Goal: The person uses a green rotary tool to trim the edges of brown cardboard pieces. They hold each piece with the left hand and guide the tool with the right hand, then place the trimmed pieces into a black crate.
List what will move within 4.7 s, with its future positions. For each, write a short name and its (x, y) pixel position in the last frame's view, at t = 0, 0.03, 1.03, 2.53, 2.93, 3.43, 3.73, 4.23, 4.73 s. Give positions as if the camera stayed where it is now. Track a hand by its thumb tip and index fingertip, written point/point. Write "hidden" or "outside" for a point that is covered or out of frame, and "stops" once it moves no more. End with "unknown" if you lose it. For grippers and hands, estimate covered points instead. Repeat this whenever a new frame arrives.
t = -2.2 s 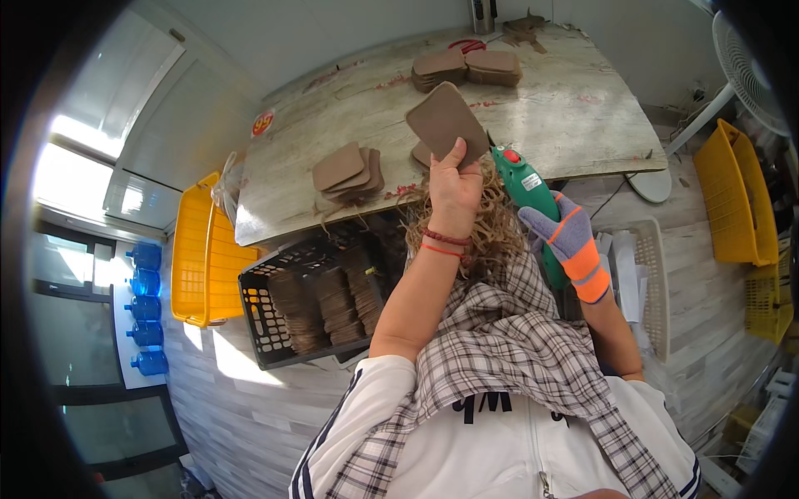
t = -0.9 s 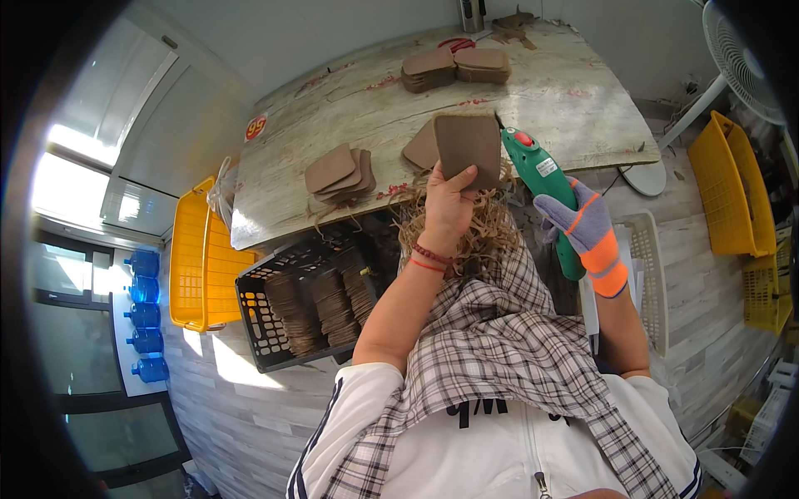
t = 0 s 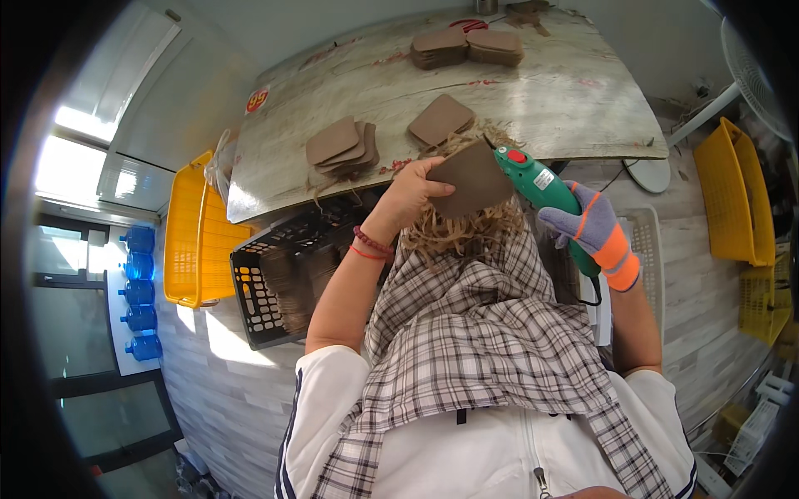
green rotary cutting tool: (547, 192) (546, 193) (515, 196) (548, 185) (544, 187) (534, 174) (534, 175) (549, 161) (552, 193)
brown cardboard piece: (472, 180) (470, 181) (463, 207) (327, 145) stops
brown cardboard piece: (441, 121) (441, 121) (441, 121) (441, 121) (450, 98) (450, 84) (459, 93) (488, 129) (470, 156)
left hand: (454, 189)/(458, 164) (451, 188)/(454, 164) (461, 187)/(465, 163) (431, 126)/(414, 106) (436, 119)/(419, 114) (445, 110)/(429, 98) (458, 115)/(443, 103) (483, 151)/(475, 129) (455, 172)/(461, 144)
right hand: (541, 214)/(544, 197) (541, 214)/(544, 199) (515, 214)/(520, 200) (539, 200)/(548, 193) (538, 201)/(547, 191) (522, 188)/(531, 180) (523, 190)/(531, 181) (537, 178)/(546, 173) (549, 217)/(554, 201)

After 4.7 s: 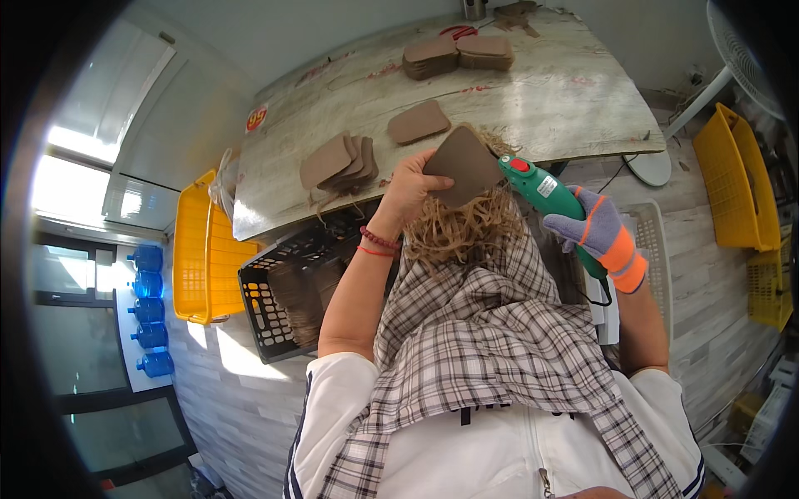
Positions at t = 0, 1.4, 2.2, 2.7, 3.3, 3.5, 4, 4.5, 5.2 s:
green rotary cutting tool: (549, 196) (519, 203) (528, 186) (555, 185) (548, 185) (552, 187) (528, 179) (534, 175) (558, 182)
brown cardboard piece: (463, 165) (462, 210) (431, 125) (349, 145) (319, 160) stops
brown cardboard piece: (418, 121) (418, 121) (418, 121) (418, 121) (421, 120) (430, 121) (430, 102) (452, 111) (463, 146)
left hand: (453, 180)/(457, 152) (462, 193)/(465, 159) (450, 141)/(435, 128) (336, 159)/(331, 143) (409, 124)/(407, 107) (423, 130)/(409, 116) (434, 117)/(422, 107) (463, 126)/(445, 111) (457, 162)/(453, 136)
right hand: (547, 220)/(552, 203) (518, 225)/(522, 211) (518, 203)/(529, 193) (543, 197)/(551, 190) (543, 200)/(552, 193) (542, 201)/(551, 196) (520, 193)/(529, 186) (525, 191)/(531, 187) (553, 202)/(557, 189)

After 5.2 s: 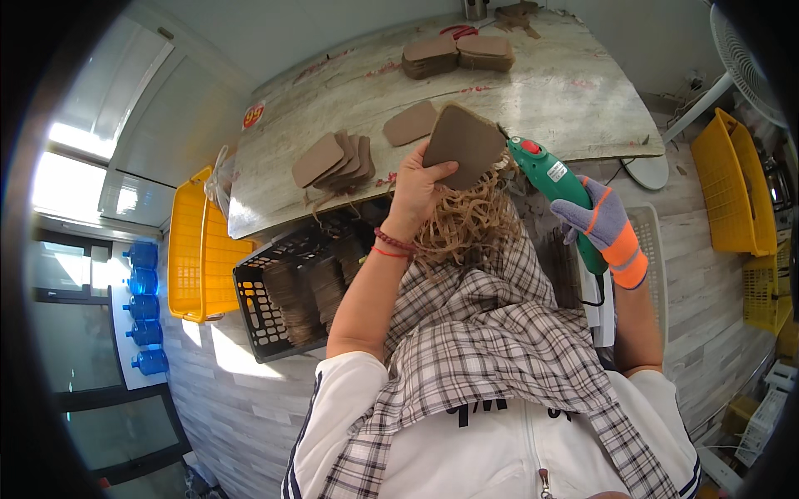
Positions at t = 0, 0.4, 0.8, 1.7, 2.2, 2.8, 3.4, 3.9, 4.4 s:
green rotary cutting tool: (558, 185) (547, 193) (544, 202) (519, 201) (540, 200) (536, 188) (533, 183) (540, 171) (557, 195)
brown cardboard piece: (463, 147) (472, 179) (440, 178) (434, 198) (322, 153) stops
brown cardboard piece: (409, 124) (409, 124) (409, 124) (409, 124) (409, 124) (415, 103) (443, 109) (470, 139) (462, 154)
left hand: (456, 163)/(453, 137) (458, 191)/(463, 165) (429, 172)/(421, 159) (415, 178)/(414, 159) (385, 119)/(385, 97) (426, 119)/(415, 111) (457, 129)/(442, 116) (479, 156)/(471, 141) (450, 171)/(450, 146)
right hand: (553, 205)/(556, 192) (540, 214)/(546, 199) (541, 222)/(543, 211) (516, 222)/(520, 207) (536, 219)/(541, 208) (528, 201)/(536, 195) (521, 199)/(531, 189) (530, 188)/(537, 183) (552, 217)/(557, 201)

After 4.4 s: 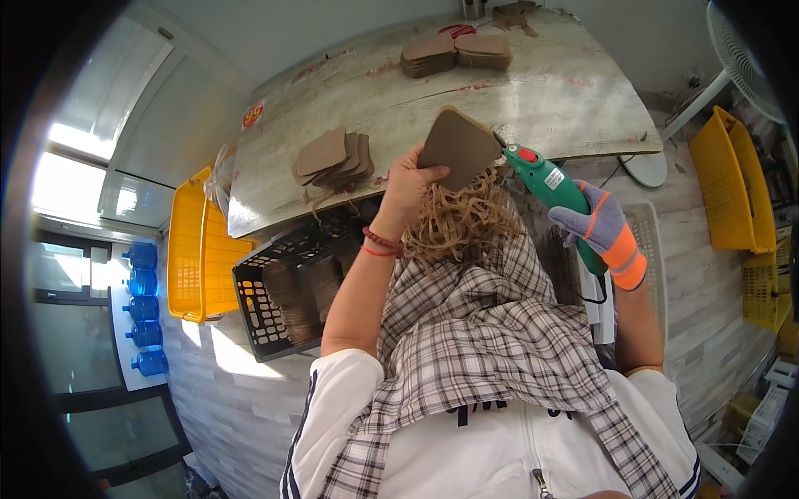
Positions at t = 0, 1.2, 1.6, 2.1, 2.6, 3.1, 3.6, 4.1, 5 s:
green rotary cutting tool: (556, 191) (526, 210) (508, 208) (515, 197) (523, 204) (523, 193) (523, 191) (518, 193) (465, 132)
brown cardboard piece: (459, 148) (428, 191) (445, 219) (302, 160) hidden hidden hidden hidden hidden
small stack of brown cardboard pieces: (343, 165) (343, 165) (343, 165) (343, 165) (341, 160) (347, 157) (347, 151) (354, 155) (390, 134)
left hand: (448, 168)/(448, 143) (420, 173)/(419, 163) (445, 197)/(446, 187) (300, 159)/(297, 149) (333, 167)/(336, 143) (345, 163)/(350, 141) (345, 151)/(337, 123) (347, 164)/(339, 140) (396, 155)/(377, 120)
right hand: (551, 213)/(555, 197) (524, 234)/(527, 218) (507, 231)/(511, 215) (514, 216)/(517, 205) (523, 223)/(530, 214) (518, 208)/(525, 201) (521, 206)/(526, 198) (515, 209)/(522, 200) (442, 134)/(465, 139)

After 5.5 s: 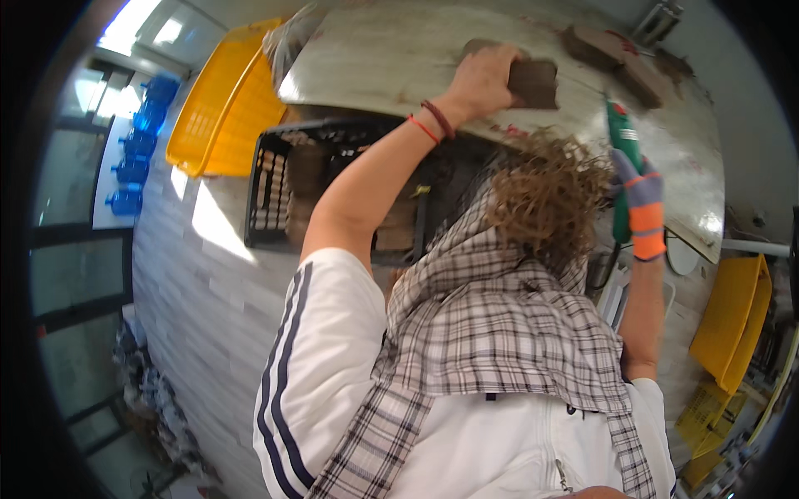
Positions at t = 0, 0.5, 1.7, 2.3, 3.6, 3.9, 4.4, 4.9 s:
green rotary cutting tool: (625, 152) (682, 244) (672, 240) (667, 244) (622, 245) (607, 246) (620, 252) (625, 264)
small stack of brown cardboard pieces: (522, 82) (339, 159) (360, 167) (356, 169) hidden hidden hidden hidden
left hand: (521, 95)/(517, 58) (330, 171)/(333, 147) (359, 170)/(364, 155) (376, 164)/(350, 155) (474, 74)/(476, 47) (467, 87)/(455, 67) (494, 27)/(489, 4) (574, 48)/(559, 32)
right hand: (616, 152)/(619, 157) (680, 243)/(678, 246) (673, 245)/(666, 250) (669, 249)/(662, 254) (609, 252)/(619, 245) (596, 253)/(611, 244) (609, 260)/(620, 252) (611, 269)/(622, 265)

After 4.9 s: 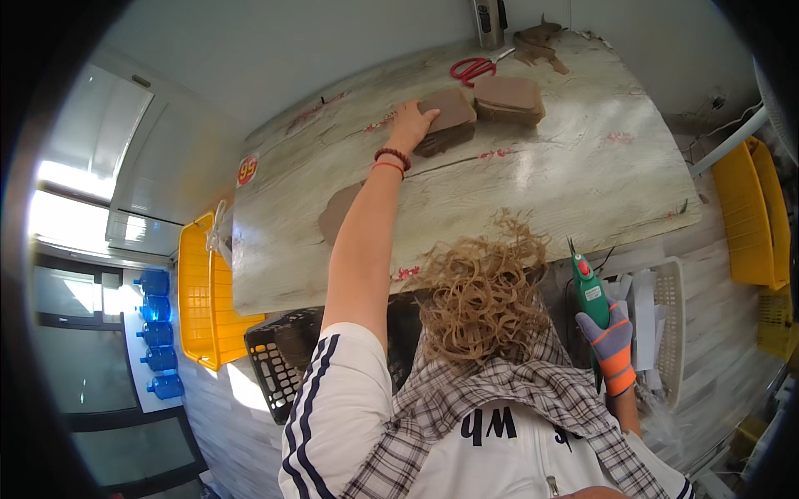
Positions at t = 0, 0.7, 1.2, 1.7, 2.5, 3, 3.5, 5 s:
green rotary cutting tool: (592, 301) (577, 305) (566, 282) (563, 294) (579, 278) (590, 312) (575, 311) (560, 300)
thick stack of brown cardboard pieces: (444, 120) (471, 226) (448, 328) stops
brown cardboard piece: hidden hidden (441, 191) (462, 196) (495, 230) (490, 252) (490, 285) (343, 195)
left hand: (432, 112)/(414, 103) (446, 203)/(428, 178) (451, 212)/(434, 192) (471, 215)/(461, 196) (502, 251)/(493, 233) (475, 274)/(475, 244) (473, 305)/(481, 272) (327, 197)/(314, 180)
right hand: (577, 318)/(592, 300) (568, 321)/(586, 300) (556, 305)/(567, 281) (548, 316)/(557, 294) (565, 302)/(572, 283) (583, 339)/(589, 307) (566, 340)/(572, 309) (554, 322)/(560, 302)

